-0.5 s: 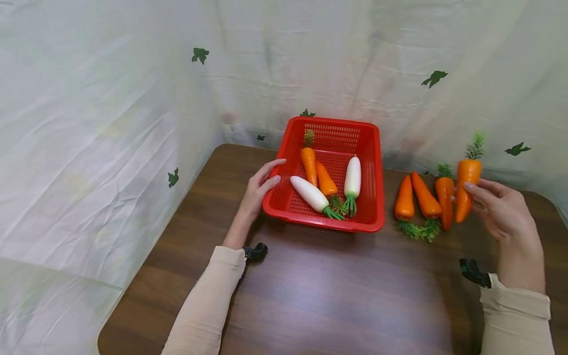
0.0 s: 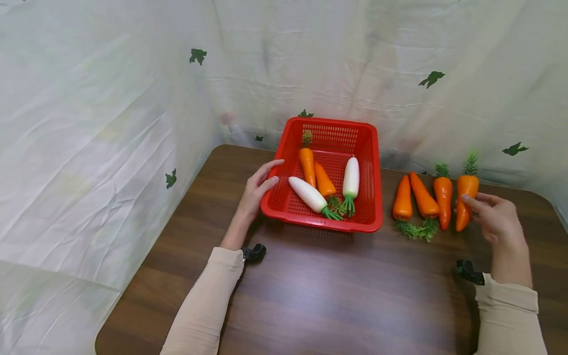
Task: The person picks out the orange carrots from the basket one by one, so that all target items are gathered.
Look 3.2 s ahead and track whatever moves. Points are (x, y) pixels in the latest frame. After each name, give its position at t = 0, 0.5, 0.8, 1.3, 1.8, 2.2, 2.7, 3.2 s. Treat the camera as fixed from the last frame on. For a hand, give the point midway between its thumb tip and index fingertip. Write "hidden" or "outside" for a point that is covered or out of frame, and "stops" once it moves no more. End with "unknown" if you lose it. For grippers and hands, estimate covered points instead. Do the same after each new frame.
orange toy carrot: (466, 197) (460, 202) (453, 202) (453, 204) (453, 204) (453, 204) hidden hidden
right hand: (457, 193) (452, 199) (451, 198) (458, 193) (452, 185) (431, 175) (409, 167) (394, 136)

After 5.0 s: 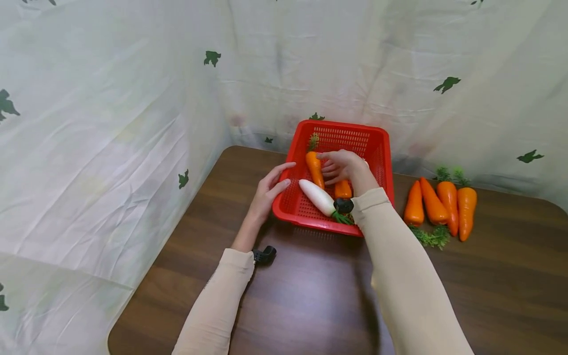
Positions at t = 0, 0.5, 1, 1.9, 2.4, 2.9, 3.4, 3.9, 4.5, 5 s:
orange toy carrot: (314, 167) (313, 167) (313, 164) (333, 155) (355, 165) (366, 171) (404, 171) (444, 177) (504, 191) (494, 203)
right hand: (312, 161) (308, 169) (310, 168) (325, 159) (346, 170) (359, 173) (394, 175) (439, 181) (494, 192) unknown

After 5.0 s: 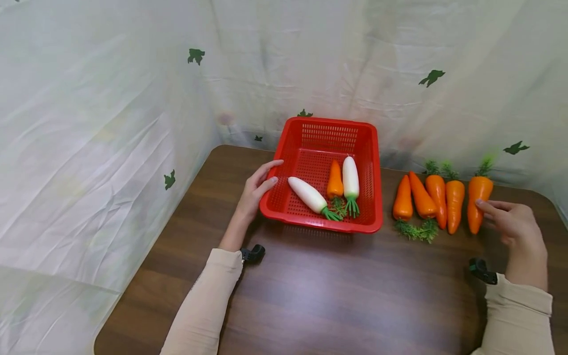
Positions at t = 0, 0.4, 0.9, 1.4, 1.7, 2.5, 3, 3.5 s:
orange toy carrot: (479, 196) (473, 204) stops

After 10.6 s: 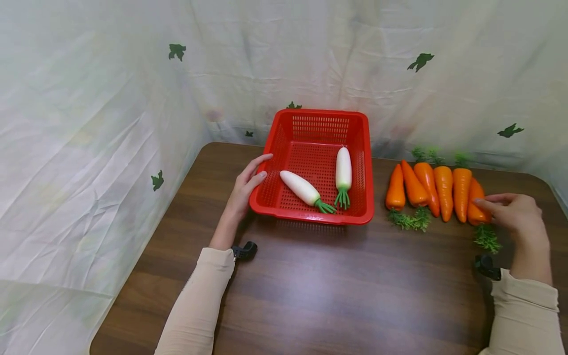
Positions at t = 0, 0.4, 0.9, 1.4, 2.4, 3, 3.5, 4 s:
right hand: (478, 202) (478, 199) (480, 187) (449, 183) (427, 193) (405, 204) (413, 216) (429, 212)

